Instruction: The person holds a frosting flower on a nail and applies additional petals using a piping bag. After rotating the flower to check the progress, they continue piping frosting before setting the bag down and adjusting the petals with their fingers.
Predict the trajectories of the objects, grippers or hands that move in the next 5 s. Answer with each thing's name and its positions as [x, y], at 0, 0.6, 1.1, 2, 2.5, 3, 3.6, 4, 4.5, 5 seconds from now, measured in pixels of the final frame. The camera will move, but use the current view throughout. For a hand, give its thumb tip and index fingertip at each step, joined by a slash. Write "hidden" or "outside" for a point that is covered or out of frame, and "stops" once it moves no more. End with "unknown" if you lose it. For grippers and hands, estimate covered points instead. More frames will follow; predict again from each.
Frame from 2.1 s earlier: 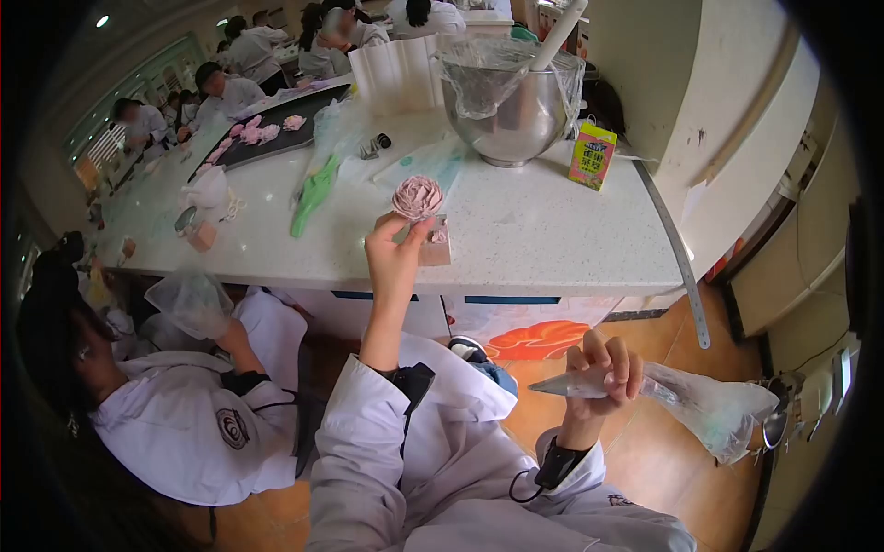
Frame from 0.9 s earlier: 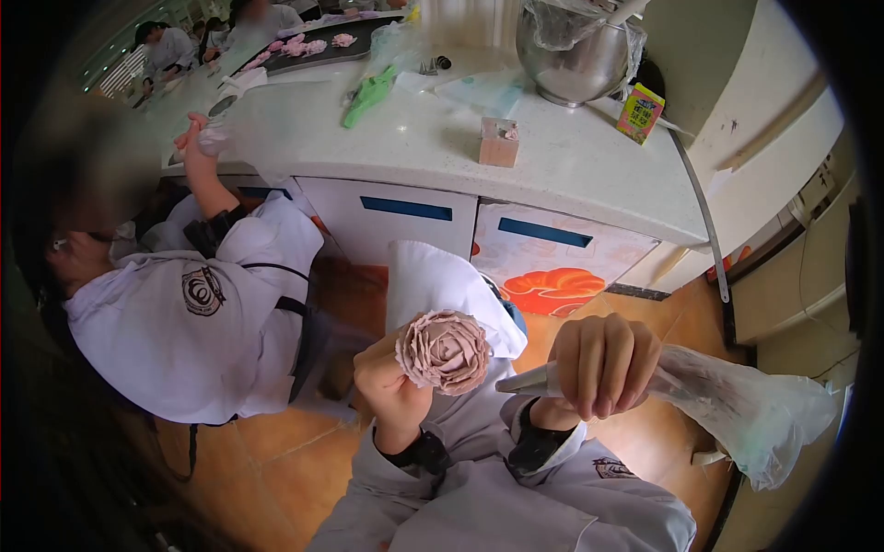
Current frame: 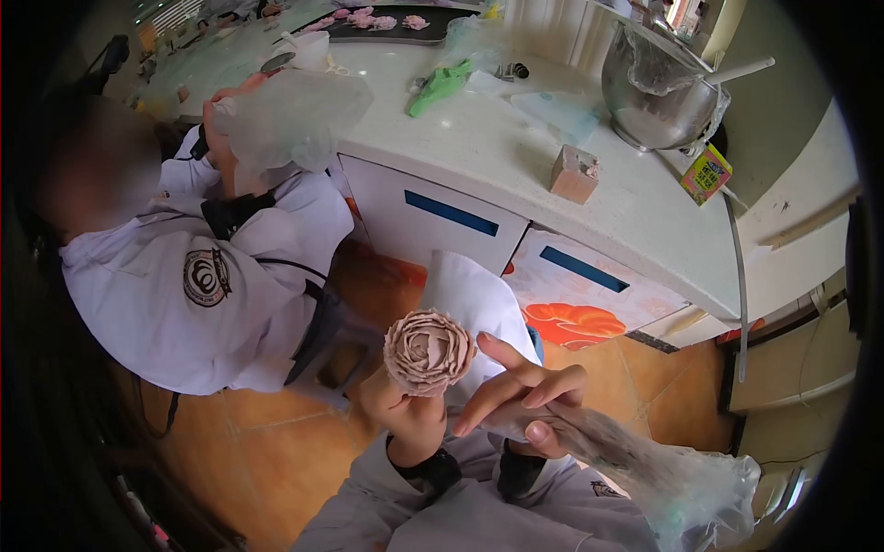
pink frosting flower on a flower nail: [428, 352] [419, 354] [423, 359] [461, 333] [492, 335] [485, 348] [476, 330] [471, 338] [470, 348] [471, 347]
clear piping bag with metal tip: [608, 451] [614, 428] [633, 439] [718, 381] [719, 374] [707, 450] [695, 350] [690, 390] [684, 404] [681, 401]
left hand: [441, 362]/[437, 346] [435, 345]/[416, 335] [433, 353]/[416, 333] [480, 349]/[481, 335] [483, 363]/[498, 352] [480, 372]/[493, 364] [481, 362]/[493, 346] [470, 363]/[475, 344] [460, 370]/[465, 359] [469, 371]/[476, 359]
right hand: [537, 427]/[538, 399] [530, 423]/[539, 380] [522, 425]/[538, 381] [652, 365]/[662, 323] [717, 392]/[725, 367] [700, 432]/[703, 402] [694, 367]/[662, 379] [663, 395]/[658, 411] [667, 385]/[649, 409] [678, 384]/[648, 406]

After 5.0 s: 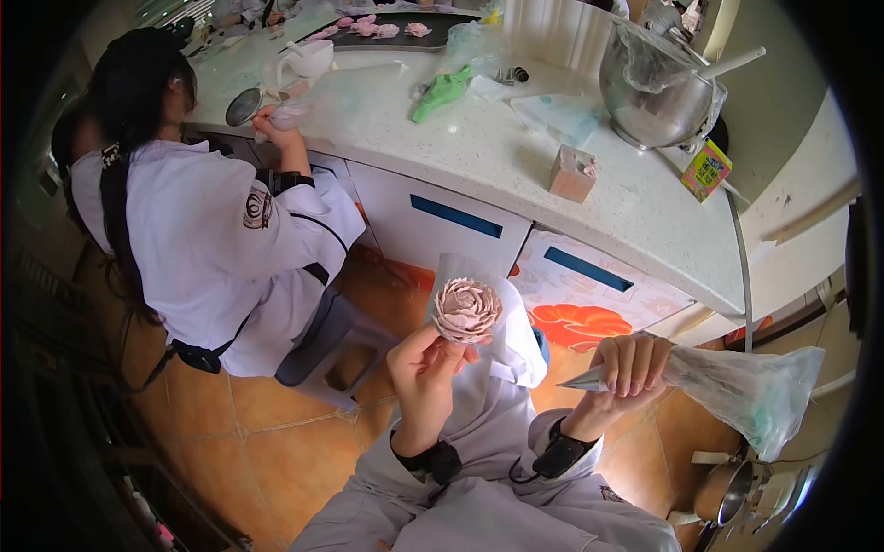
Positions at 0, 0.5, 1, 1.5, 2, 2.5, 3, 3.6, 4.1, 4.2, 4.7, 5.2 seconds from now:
pink frosting flower on a flower nail: [466, 309] [452, 296] [445, 294] [441, 287] [466, 308] [483, 319] [483, 321] [482, 318] [483, 317] [482, 319] [482, 315] [482, 327]
clear piping bag with metal tip: [687, 373] [671, 317] [676, 342] [683, 337] [697, 381] [688, 384] [686, 377] [678, 374] [677, 379] [678, 378] [678, 372] [678, 387]
left hand: [462, 333]/[471, 323] [452, 320]/[458, 308] [442, 318]/[445, 299] [446, 312]/[451, 293] [467, 335]/[476, 311] [486, 344]/[495, 320] [480, 347]/[492, 327] [478, 341]/[486, 340] [477, 339]/[486, 342] [476, 342]/[485, 343] [479, 342]/[488, 333] [483, 352]/[485, 316]
right hand: [681, 354]/[652, 380] [650, 315]/[640, 272] [706, 351]/[707, 290] [692, 354]/[669, 371] [647, 403]/[648, 409] [644, 411]/[635, 408] [649, 407]/[638, 407] [627, 402]/[621, 405] [629, 402]/[623, 405] [629, 401]/[626, 402] [638, 388]/[628, 396] [642, 399]/[627, 407]

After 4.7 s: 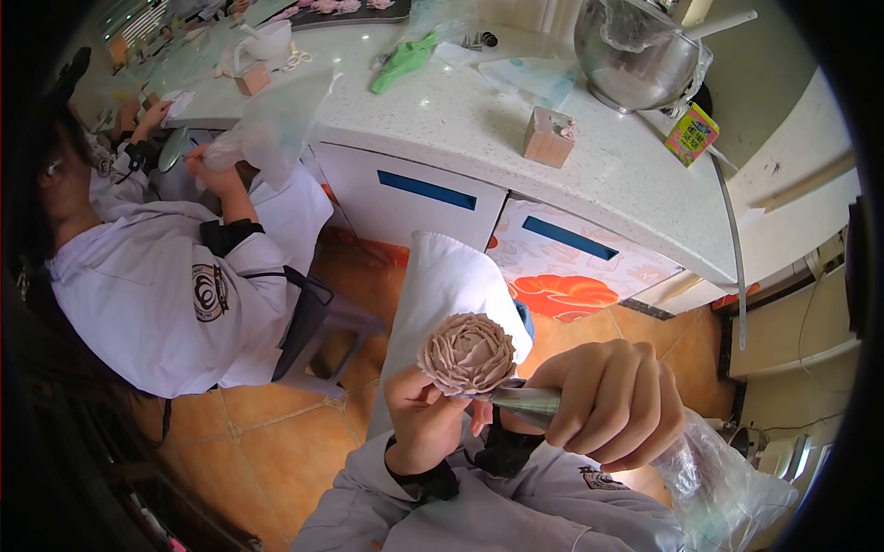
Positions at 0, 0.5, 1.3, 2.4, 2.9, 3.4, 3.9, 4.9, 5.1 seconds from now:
pink frosting flower on a flower nail: [467, 355] [468, 363] [464, 367] [462, 374] [461, 380] [446, 395] [378, 323] [407, 295] [407, 296]
clear piping bag with metal tip: [663, 439] [662, 445] [657, 444] [657, 448] [656, 452] [653, 466] [630, 400] [638, 388] [638, 388]
left hand: [467, 384]/[475, 373] [472, 390]/[470, 349] [467, 385]/[477, 359] [458, 382]/[479, 383] [471, 390]/[478, 358] [440, 402]/[470, 373] [404, 338]/[402, 320] [424, 318]/[429, 301] [424, 320]/[429, 302]
right hand: [623, 457]/[614, 453] [626, 460]/[613, 457] [627, 453]/[611, 452] [635, 459]/[620, 458] [637, 462]/[621, 461] [629, 470]/[613, 470] [553, 359]/[571, 358] [588, 359]/[585, 383] [589, 357]/[587, 384]

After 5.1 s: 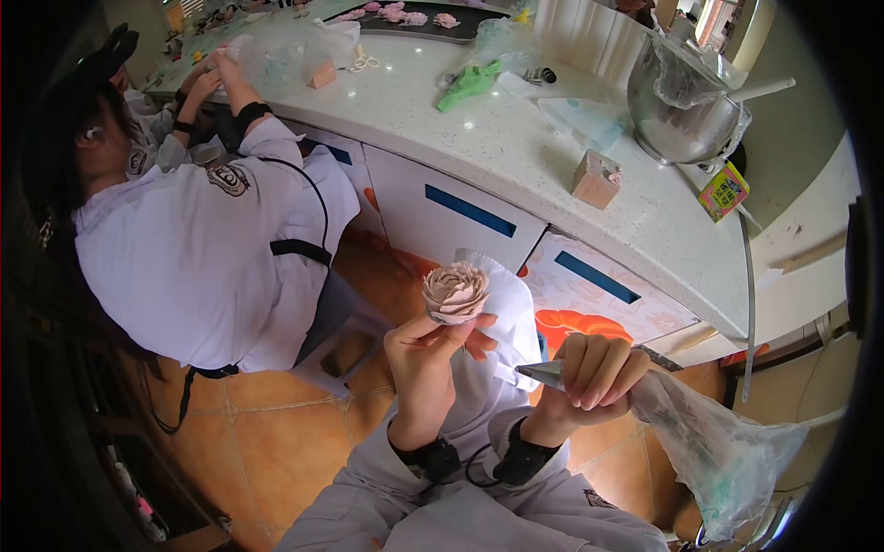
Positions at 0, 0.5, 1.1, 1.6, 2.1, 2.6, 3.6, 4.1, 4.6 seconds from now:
pink frosting flower on a flower nail: [456, 293] [471, 314] [481, 346] [494, 372] [496, 380] [497, 380] [497, 375] [506, 381] [506, 386]
clear piping bag with metal tip: [659, 402] [666, 419] [686, 429] [672, 454] [672, 461] [671, 464] [670, 460] [669, 468] [675, 470]
left hand: [469, 317]/[475, 302] [477, 346]/[491, 333] [495, 375]/[502, 359] [504, 402]/[512, 372] [504, 403]/[503, 365] [495, 385]/[510, 367] [495, 391]/[513, 364] [506, 401]/[520, 379] [509, 411]/[524, 386]
right hand: [618, 368]/[612, 395] [638, 399]/[621, 416] [653, 445]/[651, 438] [654, 466]/[632, 468] [653, 474]/[633, 472] [649, 477]/[630, 474] [665, 465]/[629, 471] [646, 486]/[634, 478] [653, 480]/[643, 476]

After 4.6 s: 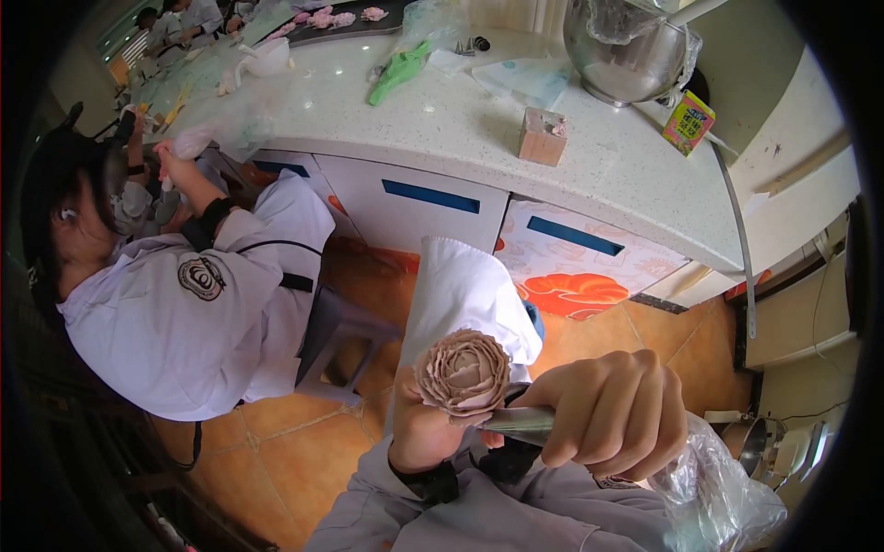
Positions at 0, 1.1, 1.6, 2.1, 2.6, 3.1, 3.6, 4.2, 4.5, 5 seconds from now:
pink frosting flower on a flower nail: [463, 374] [461, 378] [459, 381] [456, 390] [455, 391] [438, 336] [440, 327] [452, 350] [448, 357] [449, 366]
clear piping bag with metal tip: [660, 450] [663, 442] [666, 437] [673, 433] [677, 424] [672, 426] [647, 431] [638, 445] stops
left hand: [470, 400]/[483, 371] [463, 393]/[481, 373] [459, 398]/[481, 369] [435, 395]/[478, 383] [451, 388]/[488, 386] [448, 356]/[469, 353] [455, 351]/[461, 325] [459, 384]/[447, 335] [455, 381]/[437, 338] [435, 379]/[430, 341]
right hand: [633, 465]/[624, 458] [657, 452]/[618, 456] [659, 449]/[633, 454] [657, 443]/[635, 447] [649, 437]/[637, 438] [664, 423]/[647, 420] [624, 433]/[608, 429] [607, 458]/[593, 454] [597, 463]/[586, 456] [605, 463]/[589, 460]

